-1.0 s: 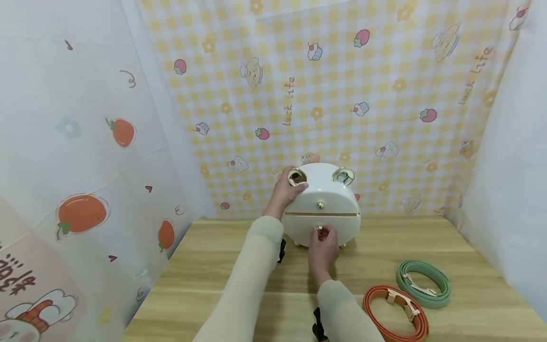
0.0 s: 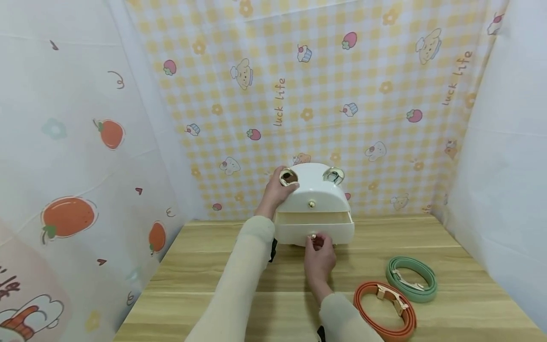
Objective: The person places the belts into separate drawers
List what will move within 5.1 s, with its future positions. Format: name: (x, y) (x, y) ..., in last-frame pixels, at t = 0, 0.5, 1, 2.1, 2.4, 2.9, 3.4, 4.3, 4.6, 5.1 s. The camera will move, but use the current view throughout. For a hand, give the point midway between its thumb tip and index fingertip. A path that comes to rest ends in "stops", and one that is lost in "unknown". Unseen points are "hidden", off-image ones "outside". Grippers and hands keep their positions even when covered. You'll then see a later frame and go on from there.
white middle drawer with gold knob: (314, 228) (314, 231) (314, 234) (315, 239) stops
right hand: (310, 238) (308, 243) (308, 248) (309, 256) (309, 258) (307, 261) (308, 262) (313, 262) (326, 262) (348, 262)

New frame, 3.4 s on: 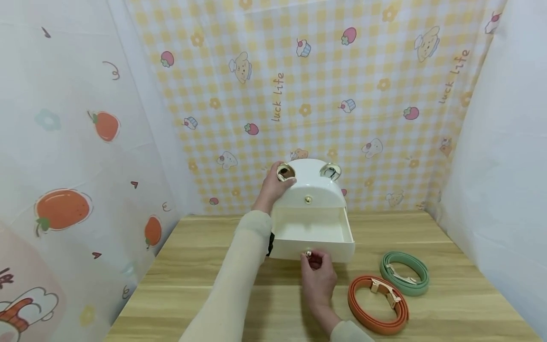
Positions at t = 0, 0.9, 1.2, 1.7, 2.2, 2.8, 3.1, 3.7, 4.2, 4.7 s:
right hand: (304, 257) (309, 256) (321, 256) (343, 257) (379, 268) (402, 291) (398, 299) (386, 307) (378, 306) (382, 305)

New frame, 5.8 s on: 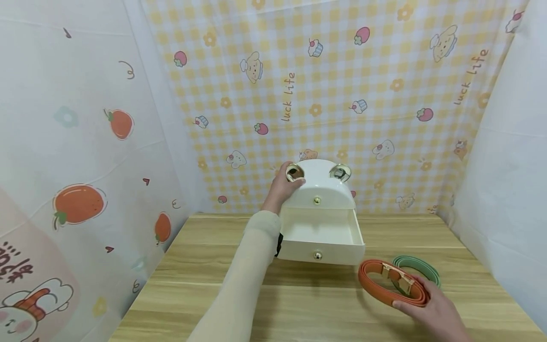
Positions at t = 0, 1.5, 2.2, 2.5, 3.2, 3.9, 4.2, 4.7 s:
coiled orange belt: (393, 284) (407, 244) (384, 226) (371, 224) (341, 223) (326, 223) (324, 225) (331, 230)
right hand: (403, 290) (416, 251) (393, 231) (378, 227) (344, 225) (328, 224) (321, 226) (326, 221)

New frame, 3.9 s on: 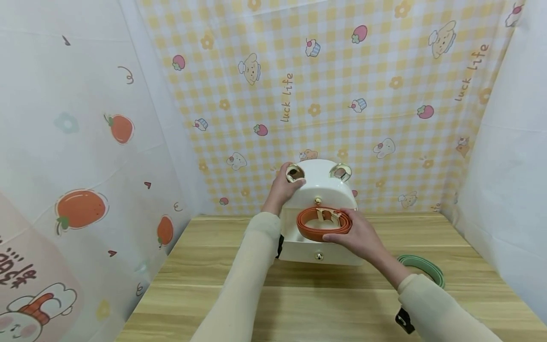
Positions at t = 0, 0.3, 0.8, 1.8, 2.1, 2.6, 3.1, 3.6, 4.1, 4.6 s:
white middle drawer with gold knob: (318, 247) (318, 247) (318, 247) (318, 247) (318, 247) (318, 247) (318, 247) (322, 242) (319, 238) (319, 230)
right hand: (328, 225) (322, 226) (327, 221) (328, 219) (328, 229) (322, 254) (316, 259) (316, 257) (313, 250) (314, 239)

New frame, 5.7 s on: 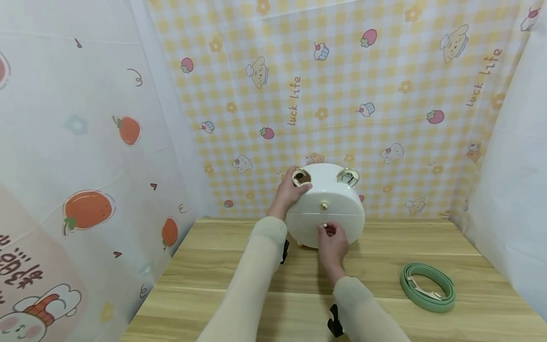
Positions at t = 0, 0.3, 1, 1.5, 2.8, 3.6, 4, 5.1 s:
white curved bottom drawer: (312, 241) (312, 241) (312, 241) (312, 241) (324, 240) (324, 242) (325, 246) (326, 255)
right hand: (321, 226) (321, 226) (321, 228) (325, 241) (320, 245) (320, 250) (320, 256) (321, 272)

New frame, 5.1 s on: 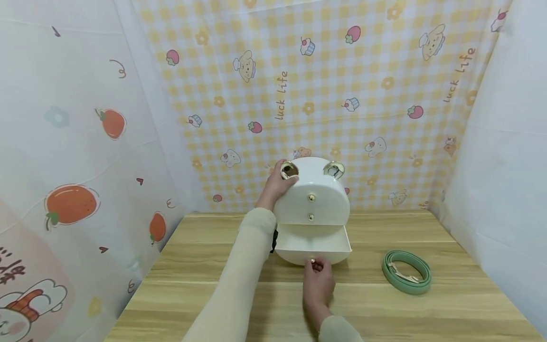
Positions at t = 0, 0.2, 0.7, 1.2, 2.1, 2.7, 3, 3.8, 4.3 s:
right hand: (308, 263) (308, 265) (307, 268) (309, 263) (325, 236) (351, 226) (363, 226) (404, 234) (422, 245)

